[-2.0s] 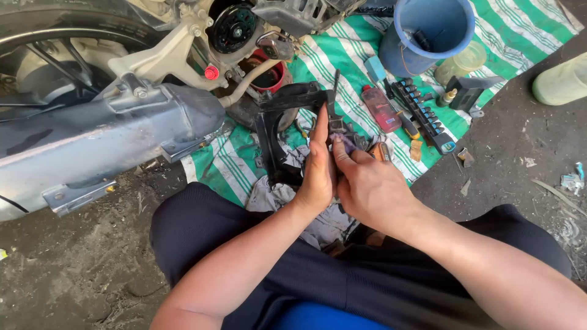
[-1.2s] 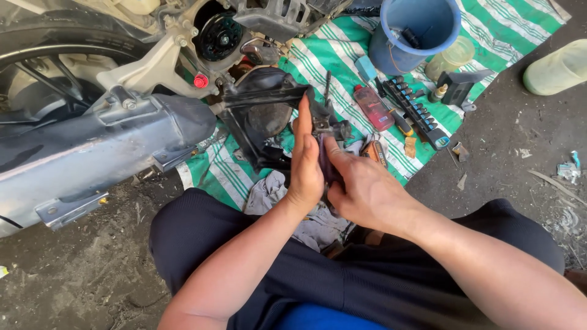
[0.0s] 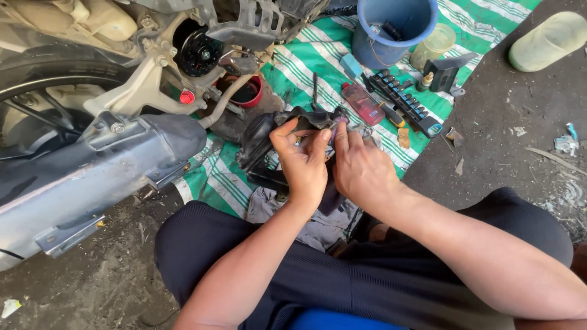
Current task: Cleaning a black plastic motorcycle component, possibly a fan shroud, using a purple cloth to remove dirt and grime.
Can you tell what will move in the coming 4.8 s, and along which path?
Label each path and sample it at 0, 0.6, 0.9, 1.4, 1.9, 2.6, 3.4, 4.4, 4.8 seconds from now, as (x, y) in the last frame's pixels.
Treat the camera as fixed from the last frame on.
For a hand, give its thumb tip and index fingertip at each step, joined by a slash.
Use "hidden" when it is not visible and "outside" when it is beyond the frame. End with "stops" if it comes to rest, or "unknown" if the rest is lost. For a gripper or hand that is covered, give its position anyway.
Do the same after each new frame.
black plastic fan shroud: (284, 142) (287, 89) (298, 112) (297, 107) (330, 106) (335, 118) (362, 81) (329, 72) (330, 75)
purple cloth: (335, 174) (367, 135) (385, 127) (359, 151) (414, 111) (372, 121) (420, 111) (397, 110) (390, 106)
left hand: (324, 132)/(293, 123) (328, 70)/(294, 58) (322, 92)/(288, 86) (340, 98)/(307, 85) (303, 86)/(285, 65) (331, 88)/(330, 67) (347, 119)/(352, 60) (416, 168)/(366, 76) (410, 157)/(367, 77)
right hand: (343, 162)/(344, 120) (383, 117)/(375, 116) (389, 75)/(389, 69) (358, 133)/(356, 121) (432, 84)/(427, 64) (358, 124)/(354, 92) (448, 69)/(449, 56) (382, 107)/(416, 84) (400, 101)/(405, 79)

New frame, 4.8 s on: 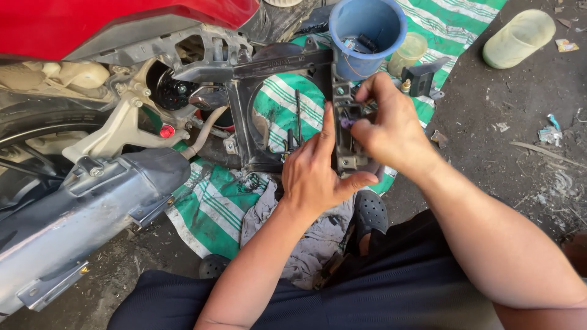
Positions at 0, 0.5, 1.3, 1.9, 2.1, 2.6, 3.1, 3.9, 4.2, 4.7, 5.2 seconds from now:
black plastic fan shroud: (289, 108) (290, 109) (281, 108) (263, 103) (263, 100) (271, 100) (276, 95) (274, 98) (273, 98) (286, 103) (284, 114)
purple cloth: (353, 130) (353, 137) (351, 165) (324, 170) (320, 187) (327, 177) (324, 156) (319, 149) (323, 164) (346, 160) (334, 166)
left hand: (374, 180)/(326, 106) (365, 173)/(313, 99) (353, 172)/(310, 106) (342, 150)/(293, 95) (340, 157)/(293, 98) (341, 162)/(306, 105) (337, 164)/(304, 100) (349, 171)/(306, 99) (336, 168)/(309, 106) (353, 184)/(298, 93) (330, 164)/(298, 103)
right hand: (362, 124)/(364, 103) (345, 127)/(350, 125) (327, 143)/(346, 113) (338, 148)/(316, 115) (339, 157)/(311, 115) (333, 174)/(314, 150) (322, 171)/(312, 141) (317, 165)/(313, 138) (318, 173)/(314, 157) (351, 140)/(346, 123) (334, 161)/(313, 137)

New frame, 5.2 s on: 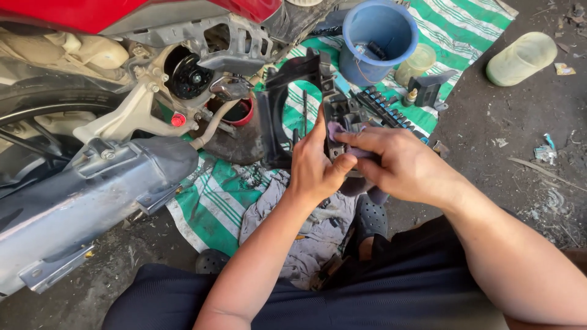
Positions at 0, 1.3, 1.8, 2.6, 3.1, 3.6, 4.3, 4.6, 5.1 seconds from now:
black plastic fan shroud: (307, 110) (346, 131) (330, 126) (314, 142) (323, 131) (312, 133) (317, 96) (308, 88) (298, 101)
purple cloth: (356, 165) (393, 152) (435, 91) (363, 134) (414, 100) (365, 117) (430, 99) (401, 140) (364, 149)
left hand: (352, 163)/(320, 101) (320, 131)/(346, 106) (375, 178)/(363, 118) (370, 199)/(352, 145) (376, 181)/(356, 125) (379, 190)/(352, 131) (376, 166)/(357, 105) (371, 154)/(346, 99) (351, 153)/(350, 105)
right hand: (357, 160)/(336, 135) (405, 110)/(392, 104) (447, 73)/(482, 72) (370, 137)/(369, 126) (447, 78)/(456, 58) (368, 127)/(379, 106) (460, 77)/(455, 66) (431, 91)/(437, 81) (361, 148)/(354, 109)

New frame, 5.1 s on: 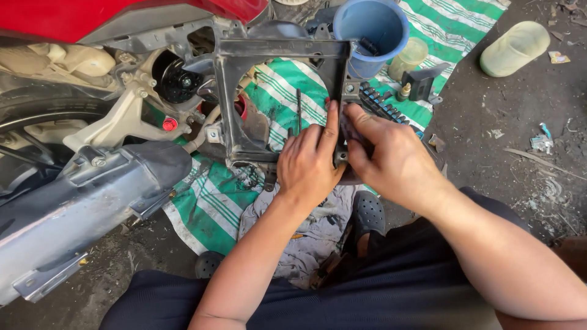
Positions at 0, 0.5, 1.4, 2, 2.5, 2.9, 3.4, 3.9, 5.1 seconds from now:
black plastic fan shroud: (286, 101) (319, 105) (355, 162) (305, 129) (284, 133) (294, 144) (295, 139) (315, 141) (293, 148)
purple cloth: (353, 147) (378, 180) (370, 135) (379, 84) (357, 125) (335, 163) (336, 159) (339, 193) (336, 156)
left hand: (342, 151)/(337, 103) (346, 173)/(362, 122) (293, 138)/(286, 90) (256, 104)/(248, 69) (247, 119)/(227, 90) (288, 148)/(257, 107) (302, 154)/(262, 111) (276, 140)/(259, 109) (273, 151)/(249, 113)
right hand: (351, 145)/(342, 107) (384, 144)/(371, 135) (370, 116)/(377, 99) (399, 43)/(402, 32) unknown

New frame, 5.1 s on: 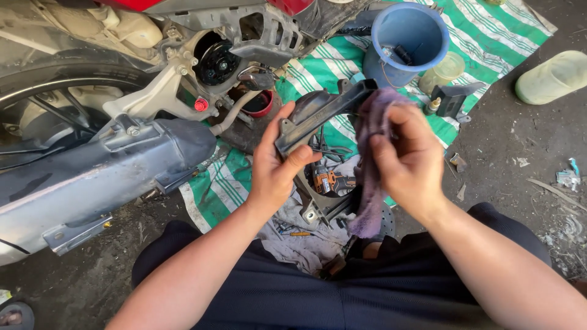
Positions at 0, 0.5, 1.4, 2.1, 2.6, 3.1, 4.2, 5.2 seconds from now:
black plastic fan shroud: (328, 147) (331, 148) (333, 146) (332, 157) (330, 154) (329, 151) (339, 152) (332, 166)
purple cloth: (371, 160) (350, 199) (380, 145) (372, 142) (361, 152) (356, 175) (335, 183) (366, 155)
left hand: (310, 147)/(289, 105) (332, 174)/(309, 109) (317, 186)/(309, 112) (319, 190)/(308, 117) (324, 195)/(311, 121) (326, 194)/(312, 119) (332, 194)/(330, 122) (315, 204)/(315, 132)
right hand: (378, 135)/(378, 119) (336, 158)/(316, 147) (397, 129)/(382, 122) (383, 120)/(372, 114) (354, 140)/(343, 140) (365, 130)/(356, 127) (337, 178)/(322, 180) (360, 149)/(357, 138)

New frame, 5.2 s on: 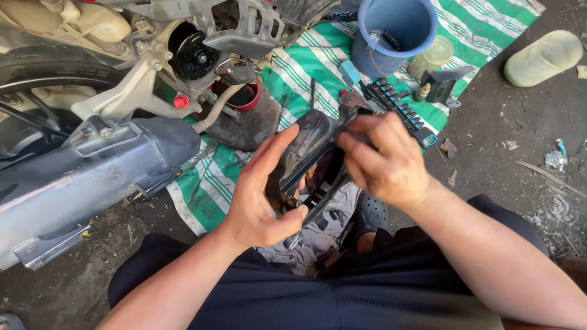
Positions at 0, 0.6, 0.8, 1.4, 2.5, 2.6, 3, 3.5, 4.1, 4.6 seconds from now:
black plastic fan shroud: (316, 165) (317, 153) (320, 150) (324, 146) (329, 142) (331, 147) (320, 116) (330, 130) (335, 135) (320, 128)
purple cloth: (353, 151) (380, 180) (368, 171) (362, 127) (346, 133) (352, 142) (349, 154) (350, 160) (348, 165) (357, 190)
left hand: (301, 206)/(297, 129) (307, 211)/(302, 146) (309, 212)/(312, 150) (323, 212)/(325, 171) (319, 114)/(332, 117) (319, 112)/(329, 111) (298, 96)/(336, 106) (315, 98)/(342, 116) (335, 104)/(358, 123) (298, 103)/(335, 124)
right hand: (346, 145)/(342, 133) (401, 120)/(388, 122) (394, 116)/(392, 116) (367, 148)/(356, 113) (346, 152)/(343, 127) (363, 142)/(362, 119) (353, 149)/(357, 141) (338, 147)/(350, 125) (340, 154)/(343, 130) (348, 181)/(347, 144)

